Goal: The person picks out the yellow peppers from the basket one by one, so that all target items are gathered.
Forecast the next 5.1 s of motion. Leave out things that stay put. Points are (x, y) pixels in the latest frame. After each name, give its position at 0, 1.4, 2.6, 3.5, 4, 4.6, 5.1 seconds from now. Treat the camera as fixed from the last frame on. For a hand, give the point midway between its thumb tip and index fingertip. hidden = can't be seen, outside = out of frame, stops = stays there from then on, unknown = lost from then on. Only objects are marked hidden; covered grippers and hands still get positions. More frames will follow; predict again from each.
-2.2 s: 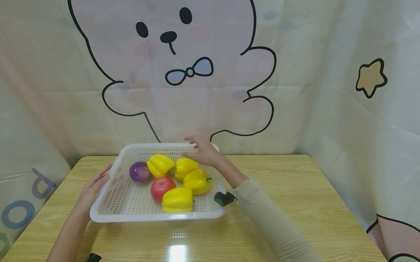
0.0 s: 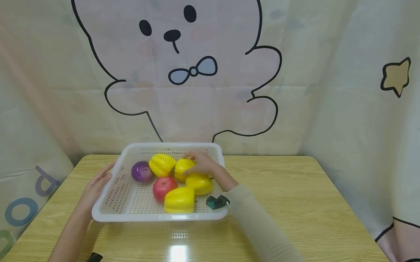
yellow bell pepper: (186, 169) (185, 165) (186, 158) (191, 156) (198, 155) (209, 157) (216, 156)
right hand: (185, 167) (183, 162) (185, 155) (190, 153) (198, 152) (209, 153) (218, 153)

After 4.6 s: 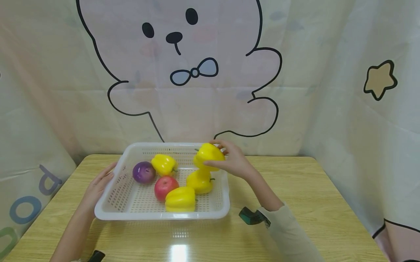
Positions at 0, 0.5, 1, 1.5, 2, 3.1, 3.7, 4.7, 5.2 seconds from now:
yellow bell pepper: (209, 156) (217, 156) (226, 159) (232, 161) (237, 162) (241, 163) (243, 166) (242, 172) (243, 171)
right hand: (210, 153) (218, 153) (228, 154) (237, 156) (243, 157) (248, 158) (251, 161) (251, 167) (253, 166)

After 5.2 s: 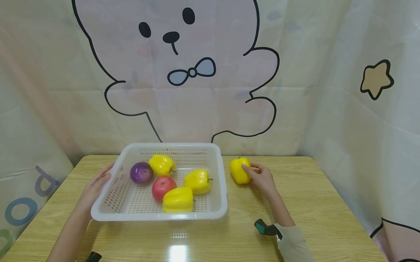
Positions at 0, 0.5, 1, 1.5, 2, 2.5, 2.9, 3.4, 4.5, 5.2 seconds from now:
right hand: (251, 166) (252, 165) (254, 164) (256, 163) (255, 164) (256, 163) (258, 161) (259, 159) (257, 153) (251, 153)

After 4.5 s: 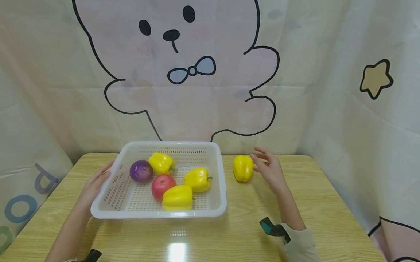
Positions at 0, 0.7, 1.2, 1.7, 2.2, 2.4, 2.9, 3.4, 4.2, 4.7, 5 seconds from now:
right hand: (256, 152) (250, 152) (243, 154) (233, 155) (223, 154) (218, 154) (207, 156) (201, 160) (195, 164) (192, 167) (189, 166)

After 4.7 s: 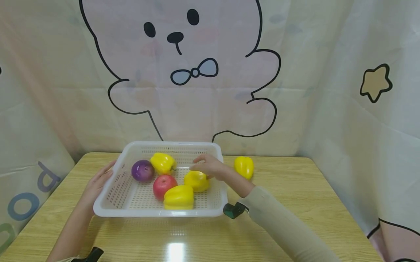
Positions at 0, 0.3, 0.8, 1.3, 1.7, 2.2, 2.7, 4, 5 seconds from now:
yellow bell pepper: (197, 181) (193, 181) (190, 178) (189, 174) (188, 172) (188, 172) (187, 173) (187, 167) (189, 166)
right hand: (194, 167) (190, 167) (188, 163) (189, 164) (190, 163) (188, 165) (185, 166) (186, 158) (189, 157)

